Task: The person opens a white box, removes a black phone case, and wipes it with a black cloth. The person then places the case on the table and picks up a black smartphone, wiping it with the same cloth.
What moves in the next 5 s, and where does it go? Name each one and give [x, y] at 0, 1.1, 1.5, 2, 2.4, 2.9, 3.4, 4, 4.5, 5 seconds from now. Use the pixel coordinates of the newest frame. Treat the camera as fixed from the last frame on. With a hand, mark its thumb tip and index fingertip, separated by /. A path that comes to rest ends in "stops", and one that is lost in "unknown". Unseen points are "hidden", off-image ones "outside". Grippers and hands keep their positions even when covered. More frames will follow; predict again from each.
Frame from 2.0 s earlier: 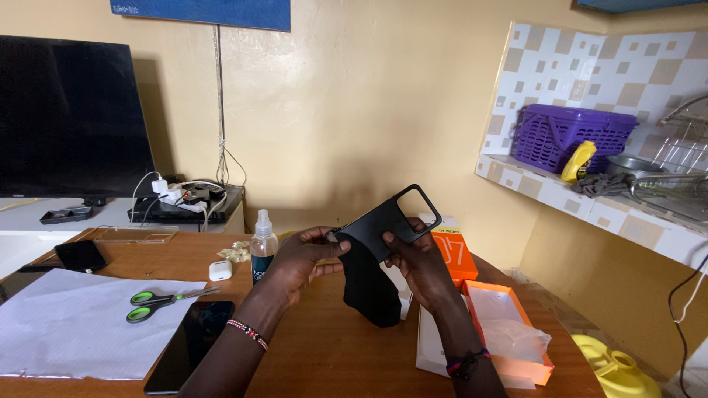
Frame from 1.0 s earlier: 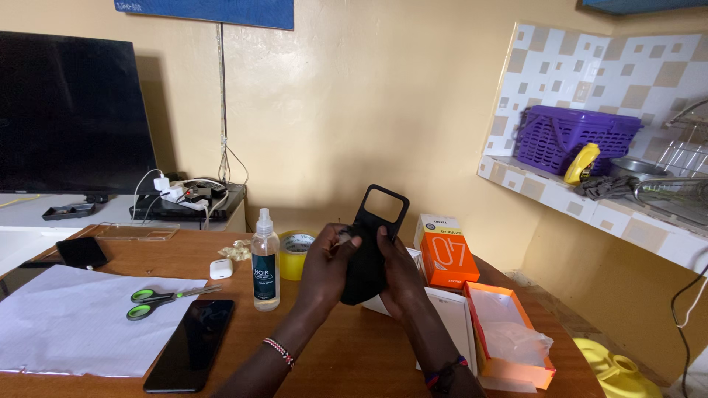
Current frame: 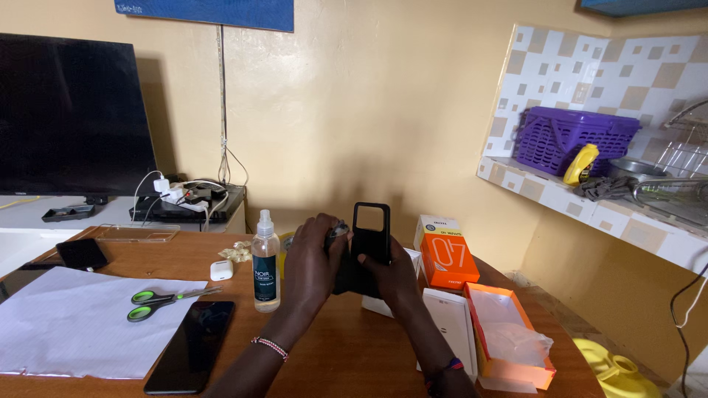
black phone case: [370, 249] [361, 263] [378, 261] [364, 281] [349, 271] [364, 258] [376, 262] [384, 243] [399, 243] [375, 227]
black cloth: [346, 269] [342, 276] [358, 260] [349, 255] [348, 251] [358, 244] [374, 249] [388, 233] stops
left hand: [348, 234]/[335, 229] [345, 227]/[322, 229] [352, 238]/[341, 243] [337, 235]/[335, 234] [339, 238]/[333, 235] [352, 240]/[342, 238] [369, 254]/[368, 224] [393, 265]/[396, 229] [410, 286]/[421, 260] [393, 261]/[406, 235]
right hand: [357, 256]/[363, 235] [346, 277]/[351, 259] [375, 259]/[372, 247] [365, 266]/[360, 265] [361, 265]/[349, 250] [369, 246]/[361, 241] [376, 249]/[390, 219] [425, 231]/[392, 225] [429, 234]/[388, 220] [433, 230]/[394, 222]

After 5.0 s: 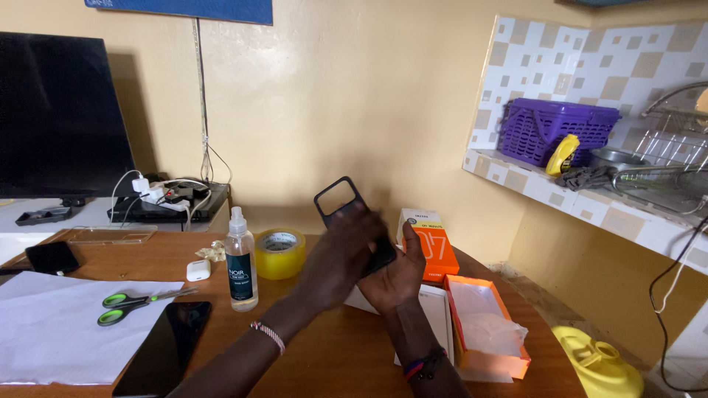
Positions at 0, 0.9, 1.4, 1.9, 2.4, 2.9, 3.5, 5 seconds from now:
black phone case: [354, 223] [364, 223] [367, 233] [347, 237] [369, 216] [325, 231] [356, 216] [360, 235]
black cloth: [371, 227] [365, 245] [361, 255] [353, 248] [345, 240] [349, 221] [382, 253] hidden
left hand: [372, 257]/[385, 230] [361, 253]/[371, 223] [360, 264]/[372, 239] [376, 267]/[390, 236] [348, 256]/[361, 230] [344, 229]/[346, 212] [372, 251]/[379, 240] [369, 282]/[379, 273]
right hand: [412, 225]/[372, 218] [393, 232]/[365, 220] [407, 220]/[362, 217] [412, 229]/[373, 220] [410, 219]/[374, 209] [355, 244]/[339, 228] [362, 251]/[363, 232] [413, 224]/[362, 222]

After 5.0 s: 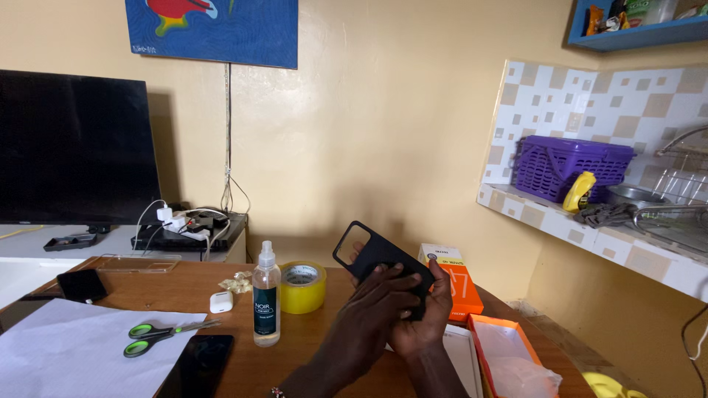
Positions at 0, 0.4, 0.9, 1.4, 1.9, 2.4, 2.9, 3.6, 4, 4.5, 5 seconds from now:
black phone case: [384, 265] [374, 261] [383, 262] [400, 257] [388, 251] [385, 244] [387, 255] [344, 341] [348, 361] stops
black cloth: hidden hidden hidden [338, 250] [346, 283] [373, 293] [353, 279] [205, 301] [181, 345] [201, 367] [209, 238]
black smartphone: [197, 369] [197, 369] [197, 369] [197, 369] [197, 369] [197, 369] [197, 369] [197, 369] [197, 369] [215, 373] [243, 260]
left hand: [392, 313]/[403, 304] [395, 312]/[409, 300] [386, 303]/[404, 295] [333, 254]/[341, 240] [346, 268]/[339, 263] [375, 316]/[384, 292] [339, 292]/[354, 272] [212, 293]/[209, 281] [193, 342]/[185, 349] [207, 344]/[199, 358] [220, 243]/[216, 248]
right hand: [436, 256]/[385, 252] [439, 256]/[394, 256] [458, 249]/[400, 241] [470, 244]/[412, 232] [472, 253]/[405, 232] [405, 255]/[388, 248] [410, 255]/[391, 248] [353, 324]/[360, 308] [286, 331]/[301, 340] [233, 348]/[240, 346] [264, 248]/[258, 233]

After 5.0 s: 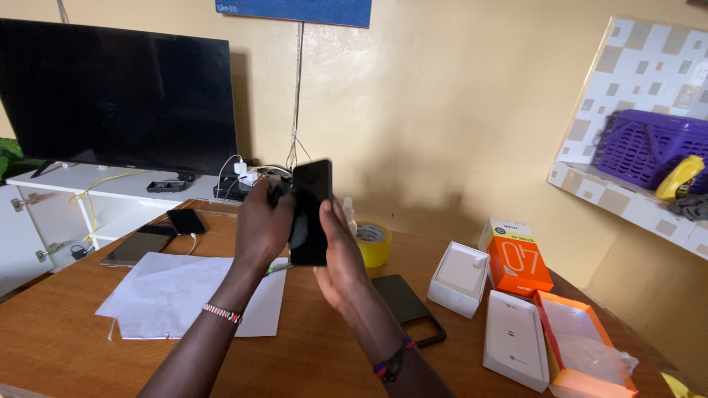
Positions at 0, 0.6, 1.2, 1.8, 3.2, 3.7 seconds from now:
black cloth: [278, 193] [421, 186] [430, 228] [409, 205] [413, 216] [421, 205]
black smartphone: [311, 213] [452, 200] [432, 241] [420, 256] [433, 241] [423, 238]
left hand: [287, 198]/[282, 203] [422, 186]/[420, 164] [419, 257]/[441, 231] [403, 235]/[413, 206] [399, 239]/[415, 214] [414, 232]/[428, 204]
right hand: [328, 205]/[320, 192] [492, 194]/[451, 185] [458, 238]/[434, 232] [452, 242]/[414, 244] [462, 235]/[430, 226] [461, 231]/[417, 223]

